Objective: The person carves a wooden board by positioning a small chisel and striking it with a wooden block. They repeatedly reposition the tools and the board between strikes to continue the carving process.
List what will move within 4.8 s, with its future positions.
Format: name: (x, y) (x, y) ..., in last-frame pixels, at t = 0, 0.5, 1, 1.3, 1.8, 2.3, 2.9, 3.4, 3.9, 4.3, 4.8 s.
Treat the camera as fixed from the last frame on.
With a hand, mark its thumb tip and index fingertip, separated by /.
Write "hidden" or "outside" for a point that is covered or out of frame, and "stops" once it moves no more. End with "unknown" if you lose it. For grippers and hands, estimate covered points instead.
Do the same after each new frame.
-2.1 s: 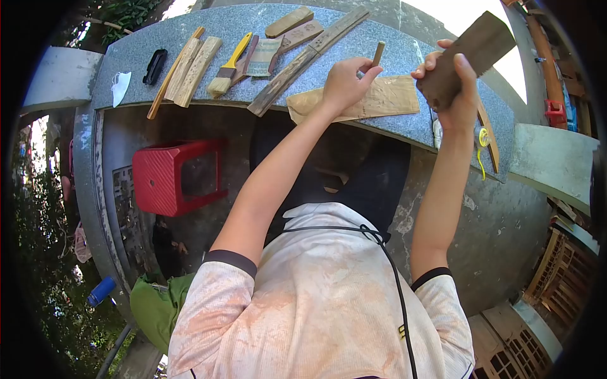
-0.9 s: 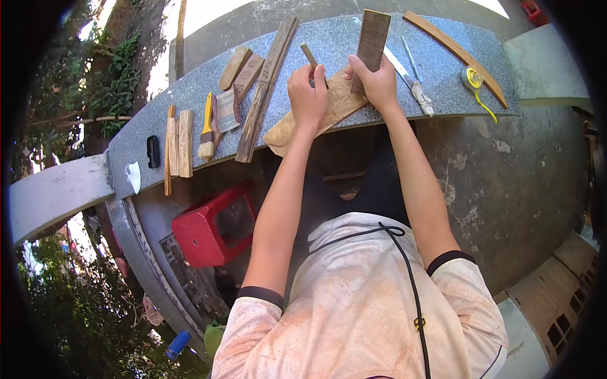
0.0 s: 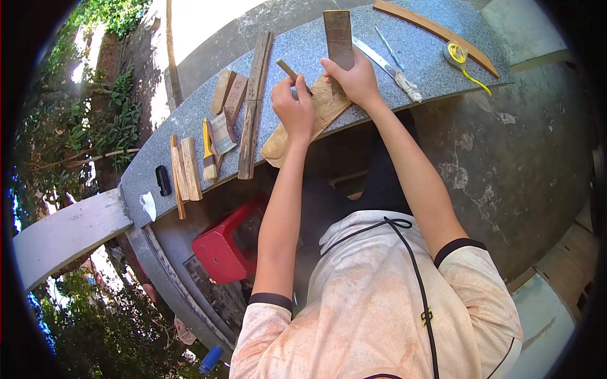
small chisel: (292, 75) (293, 75) (288, 94) (282, 95) (286, 89) (288, 87) (293, 88) (297, 82) (312, 82) (319, 85) (327, 90)
dark wooden block: (339, 45) (340, 45) (339, 45) (340, 45) (340, 45) (340, 44) (340, 45) (331, 50) (407, 28) (430, 90) (381, 95)
left hand: (300, 79)/(300, 80) (304, 78)/(297, 76) (302, 85)/(294, 88) (295, 85)/(295, 90) (300, 86)/(300, 86) (303, 86)/(302, 86) (306, 87)/(305, 86) (310, 86)/(307, 85) (318, 87)/(311, 88) (322, 92)/(315, 87) (323, 95)/(318, 88)
right hand: (321, 62)/(331, 60) (321, 62)/(330, 60) (321, 61)/(330, 58) (321, 62)/(330, 59) (321, 62)/(330, 60) (322, 63)/(329, 60) (322, 62)/(329, 59) (322, 81)/(331, 53) (368, 84)/(391, 45) (386, 121)/(403, 88) (372, 134)/(389, 106)

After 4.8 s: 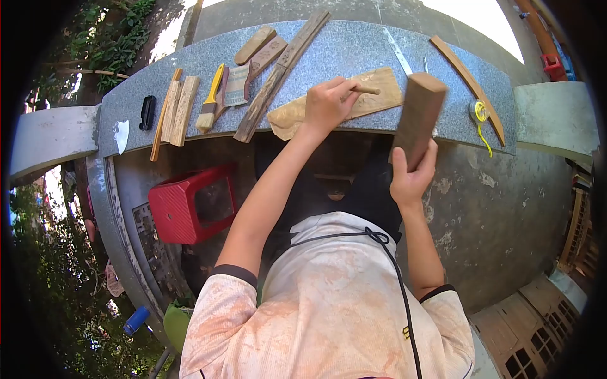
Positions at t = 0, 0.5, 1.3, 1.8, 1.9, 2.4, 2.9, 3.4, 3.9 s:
small chisel: (364, 90) (364, 90) (362, 91) (363, 90) (363, 90) (361, 90) (353, 89) (320, 66) (321, 64)
dark wooden block: (417, 118) (428, 153) (441, 188) (423, 131) (445, 174) (443, 152) (417, 65) (379, 51) (376, 51)
left hand: (357, 93)/(357, 85) (357, 92)/(355, 85) (354, 92)/(352, 86) (356, 94)/(354, 87) (353, 94)/(351, 87) (354, 91)/(350, 83) (360, 91)/(352, 84) (331, 65)/(334, 67) (333, 67)/(332, 65)
right hand: (395, 148)/(419, 130) (385, 157)/(406, 134) (386, 167)/(408, 144) (392, 162)/(412, 139) (392, 169)/(414, 143) (405, 162)/(416, 143) (399, 86)/(404, 79) (367, 73)/(387, 64) (366, 75)/(385, 63)

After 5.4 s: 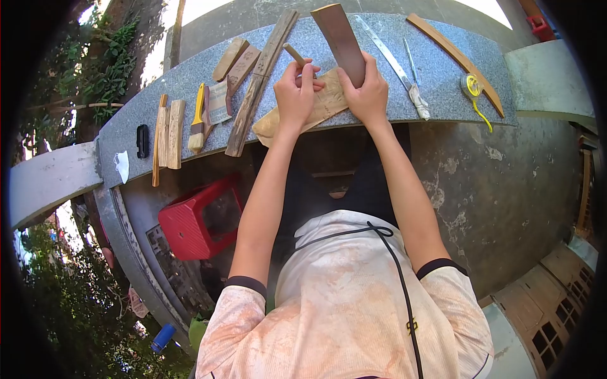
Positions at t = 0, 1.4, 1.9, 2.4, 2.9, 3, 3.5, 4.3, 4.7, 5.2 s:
small chisel: (298, 58) (307, 54) (316, 56) (313, 54) (314, 58) (314, 54) (311, 54) (310, 51) (311, 53) (312, 56)
dark wooden block: (340, 44) (403, 20) (337, 21) (332, 14) (322, 40) (351, 19) (316, 30) (302, 14) (308, 16) (320, 38)
left hand: (314, 65)/(311, 62) (325, 66)/(312, 72) (326, 66)/(316, 69) (323, 65)/(316, 69) (322, 65)/(316, 69) (324, 66)/(317, 70) (323, 63)/(317, 72) (322, 61)/(316, 71) (322, 62)/(315, 74) (322, 63)/(313, 75)
right hand: (339, 70)/(357, 53) (389, 23)/(399, 12) (334, 56)/(350, 30) (339, 46)/(352, 22) (335, 72)/(349, 53) (335, 44)/(350, 25) (329, 49)/(345, 31) (315, 44)/(337, 32) (319, 38)/(333, 19) (330, 54)/(343, 34)

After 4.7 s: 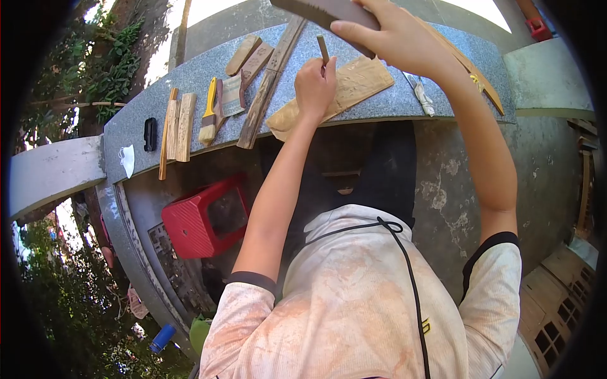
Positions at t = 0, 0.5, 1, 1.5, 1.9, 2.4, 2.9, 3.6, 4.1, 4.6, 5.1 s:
dark wooden block: (327, 13) (338, 33) (342, 19) (349, 13) (332, 23) (350, 9) (376, 24) (365, 25) stops
right hand: (338, 33)/(349, 17) (348, 48)/(358, 32) (348, 46)/(360, 27) (343, 44)/(356, 34) (348, 49)/(367, 40) (346, 31)/(352, 26) (360, 42)/(370, 41) (354, 45)/(369, 39) stops

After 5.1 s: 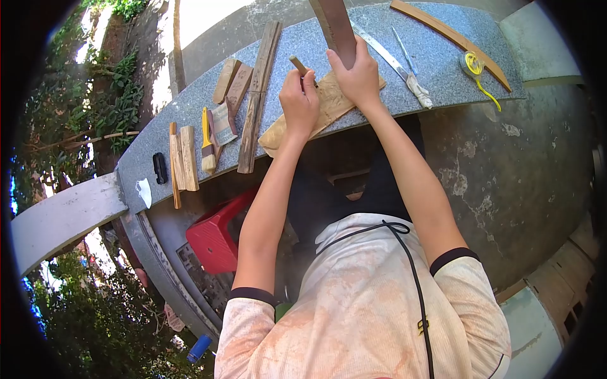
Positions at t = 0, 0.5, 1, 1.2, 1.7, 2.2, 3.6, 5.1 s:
small chisel: (300, 67) (298, 67) (305, 68) (310, 71) (306, 69) (287, 68) (325, 130) (333, 133)
dark wooden block: (335, 28) (333, 30) (330, 31) (330, 31) (330, 32) (328, 31) (347, 49) (349, 49)
light wooden carving board: (327, 104) (327, 104) (327, 104) (327, 104) (327, 104) (327, 104) (317, 124) (310, 121)
left hand: (309, 71)/(309, 73) (308, 71)/(310, 73) (315, 73)/(313, 76) (318, 75)/(315, 77) (316, 75)/(313, 75) (304, 66)/(300, 77) (330, 119)/(328, 109) (335, 120)/(330, 109)
right hand: (327, 52)/(344, 39) (327, 54)/(345, 39) (327, 56)/(345, 39) (326, 56)/(344, 39) (326, 56)/(346, 39) (325, 57)/(344, 39) (338, 77)/(358, 58) (338, 78)/(358, 59)

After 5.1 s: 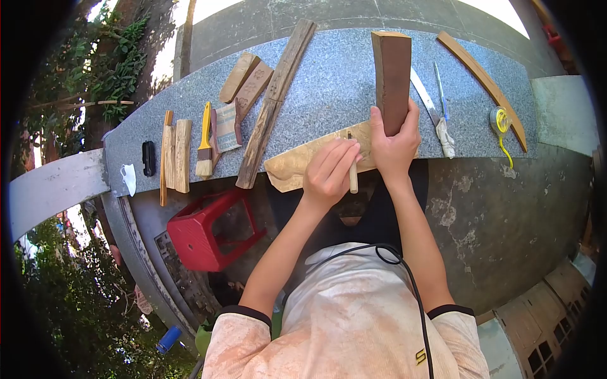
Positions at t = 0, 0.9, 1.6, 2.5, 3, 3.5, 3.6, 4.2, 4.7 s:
small chisel: (353, 171) (358, 158) (360, 161) (362, 157) (361, 158) (362, 159) (361, 158) (346, 148) (317, 124)
dark wooden block: (392, 81) (389, 81) (390, 187) (417, 267) (418, 244) (408, 236) (420, 246) (381, 74) (372, 78)
left hand: (357, 155)/(357, 145) (357, 149)/(358, 139) (354, 150)/(357, 144) (354, 148)/(356, 141) (353, 149)/(357, 138) (354, 149)/(356, 135) (353, 148)/(356, 137) (352, 140)/(347, 129) (333, 122)/(330, 114)
right hand: (372, 110)/(399, 94) (372, 110)/(398, 93) (377, 220)/(402, 197) (391, 241)/(422, 233) (395, 224)/(421, 208) (395, 226)/(409, 210) (391, 224)/(405, 205) (371, 108)/(386, 89) (366, 109)/(382, 88)

